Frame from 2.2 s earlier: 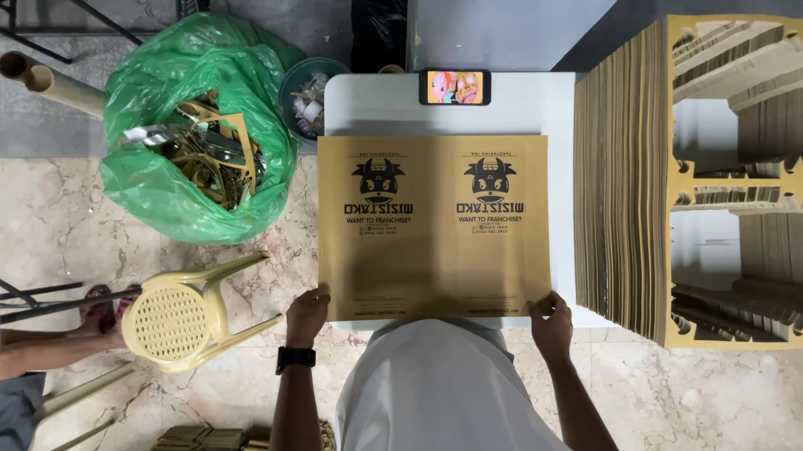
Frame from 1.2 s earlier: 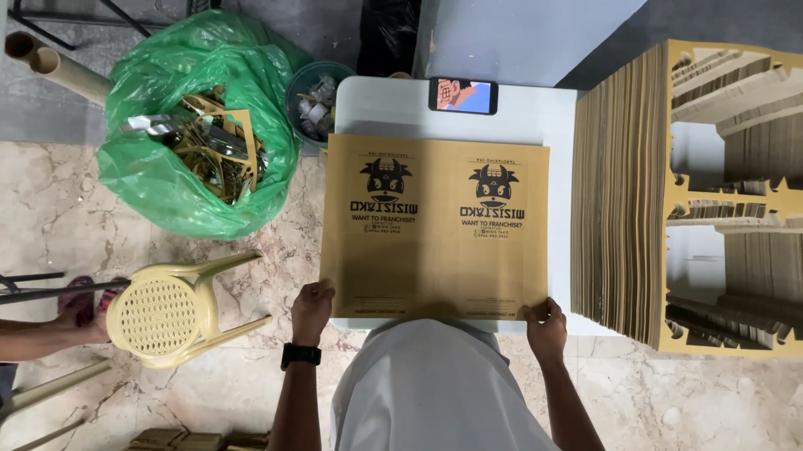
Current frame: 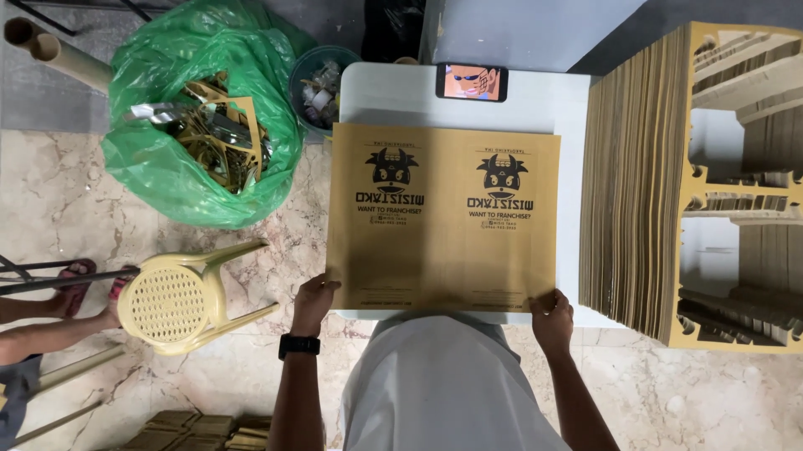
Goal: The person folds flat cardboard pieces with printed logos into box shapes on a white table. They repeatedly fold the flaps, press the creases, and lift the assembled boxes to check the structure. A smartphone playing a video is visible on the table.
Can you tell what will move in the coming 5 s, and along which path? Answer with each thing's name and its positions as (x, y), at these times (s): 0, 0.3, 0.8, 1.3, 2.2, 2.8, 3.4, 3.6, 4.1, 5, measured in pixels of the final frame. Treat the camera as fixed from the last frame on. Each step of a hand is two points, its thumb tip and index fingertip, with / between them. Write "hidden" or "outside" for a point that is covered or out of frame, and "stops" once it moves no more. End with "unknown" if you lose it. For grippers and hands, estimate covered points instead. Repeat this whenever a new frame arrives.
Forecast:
bunch of printed brown cardboard sheets: (443, 218) (443, 218) (449, 219) (445, 222) (443, 217) (463, 219) (466, 236) (467, 241) (478, 280) (462, 258)
left hand: (341, 281)/(330, 273) (338, 280)/(328, 273) (339, 275)/(336, 270) (340, 244)/(338, 243) (357, 220)/(333, 228) (396, 262)/(376, 276) (365, 309)/(352, 311) (331, 304)/(323, 308) (307, 260)/(314, 235) (333, 261)/(317, 267)
right hand: (531, 301)/(557, 292) (534, 300)/(554, 291) (545, 276)/(563, 264) (537, 250)/(557, 242) (536, 248)/(559, 241) (559, 226)/(567, 231) (581, 238)/(586, 222) (625, 264)/(638, 251) (592, 259)/(589, 243) (588, 269)/(594, 256)

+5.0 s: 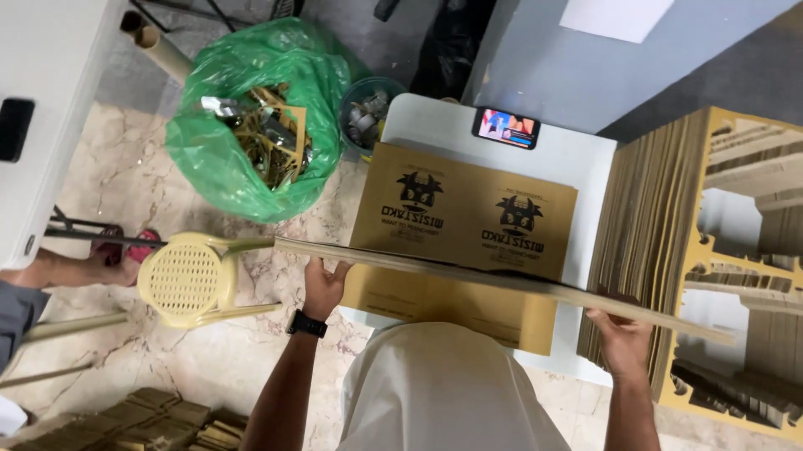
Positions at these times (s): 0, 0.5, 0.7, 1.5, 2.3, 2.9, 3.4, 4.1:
bunch of printed brown cardboard sheets: (470, 278) (467, 282) (467, 288) (473, 237) (474, 241) (440, 255) (437, 258) (429, 253)
left hand: (351, 257)/(335, 261) (327, 259)/(322, 251) (316, 256)/(327, 256) (351, 260)/(333, 257) (347, 256)/(332, 254) (346, 240)/(314, 221) (437, 340)/(433, 341) (442, 338)/(433, 346)
right hand: (588, 311)/(596, 300) (578, 303)/(596, 288) (594, 293)/(582, 283) (569, 301)/(580, 294) (579, 305)/(586, 295) (522, 289)/(547, 290) (503, 301)/(527, 300) (447, 353)/(464, 356)

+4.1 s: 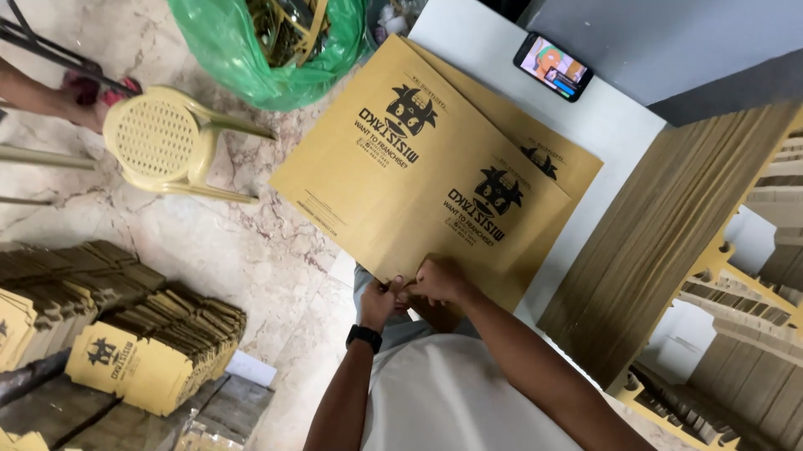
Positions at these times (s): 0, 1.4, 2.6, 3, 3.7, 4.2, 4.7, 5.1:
bunch of printed brown cardboard sheets: (422, 183) (411, 177) (420, 186) (421, 188) (441, 187) (447, 187) (444, 187) (437, 185)
left hand: (407, 274)/(395, 280) (395, 290)/(393, 298) (399, 300)/(403, 300) (441, 296)/(460, 273) (446, 319)/(500, 276) stops
right hand: (407, 290)/(424, 297) (399, 275)/(418, 284) (475, 284)/(472, 292) (460, 319)/(436, 318) (461, 327)/(430, 324) (461, 324)/(432, 324) (464, 324)/(438, 331) (469, 316)/(441, 329)

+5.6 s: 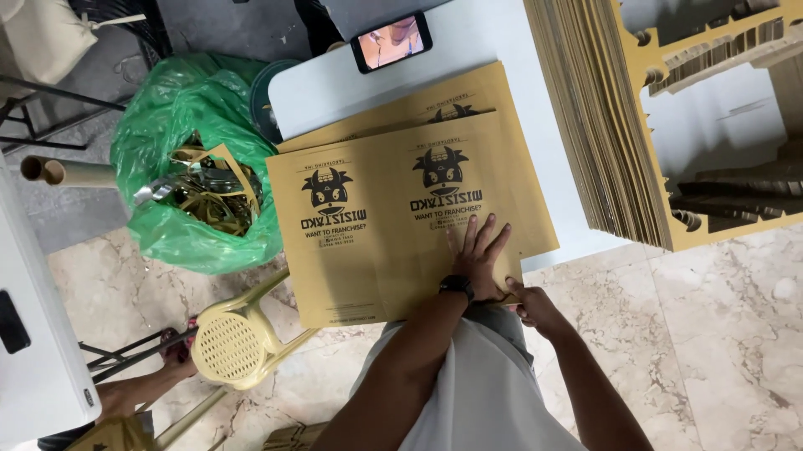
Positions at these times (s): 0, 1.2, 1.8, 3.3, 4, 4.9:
left hand: (502, 295)/(509, 227) (499, 276)/(505, 221) (455, 232)/(445, 210) (480, 165)/(420, 141) (467, 170)/(421, 144) (495, 226)/(466, 181)
right hand: (507, 277)/(509, 306) (513, 268)/(521, 299) (484, 177)/(514, 171) (491, 146)/(500, 143) (448, 148)/(483, 153) (475, 194)/(486, 201)

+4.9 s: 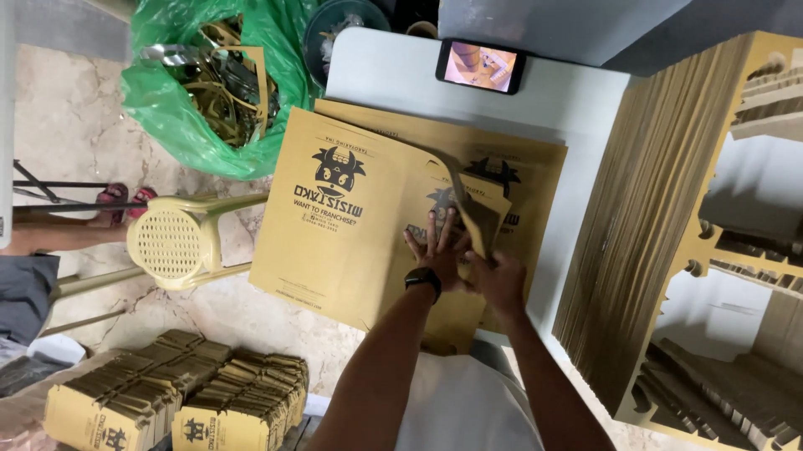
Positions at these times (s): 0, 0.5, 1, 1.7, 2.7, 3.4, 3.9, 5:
bunch of printed brown cardboard sheets: (376, 228) (387, 226) (379, 225) (376, 223) (366, 234) (365, 228) (359, 215) (343, 236)
left hand: (473, 290)/(471, 233) (478, 293)/(480, 226) (474, 295)/(476, 224) (465, 288)/(475, 221) (431, 186)/(432, 162) (412, 175)/(405, 163) (389, 201)/(387, 194) (373, 230)/(350, 232)
right hand: (473, 253)/(478, 264) (523, 234)/(494, 253) (507, 231)/(494, 263) (488, 228)/(479, 231) (462, 259)/(460, 262) (485, 234)/(500, 236) (386, 224)/(398, 248) (392, 234)/(389, 249)

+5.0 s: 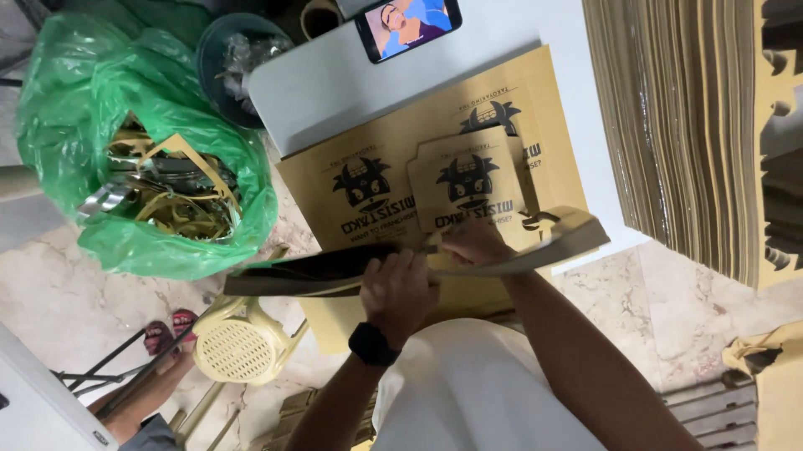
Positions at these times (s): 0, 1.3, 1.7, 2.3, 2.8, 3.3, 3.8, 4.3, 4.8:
bunch of printed brown cardboard sheets: (408, 283) (401, 297) (403, 339) (407, 254) (409, 249) (411, 249) (419, 258) (412, 270) (397, 256)
left hand: (436, 267)/(419, 283) (402, 292)/(401, 312) (425, 377)/(414, 397) (410, 204)/(402, 202) (434, 236)/(424, 219) (455, 337)/(449, 361) (454, 326)/(461, 330) (460, 334)/(456, 334) (455, 336)/(448, 341)
right hand: (444, 247)/(450, 262) (445, 290)/(453, 291) (446, 308)/(460, 295) (440, 305)/(460, 310) (440, 305)/(461, 312) (439, 310)/(463, 317) (453, 320)/(475, 324) (445, 357)/(476, 351) (435, 342)/(464, 337)

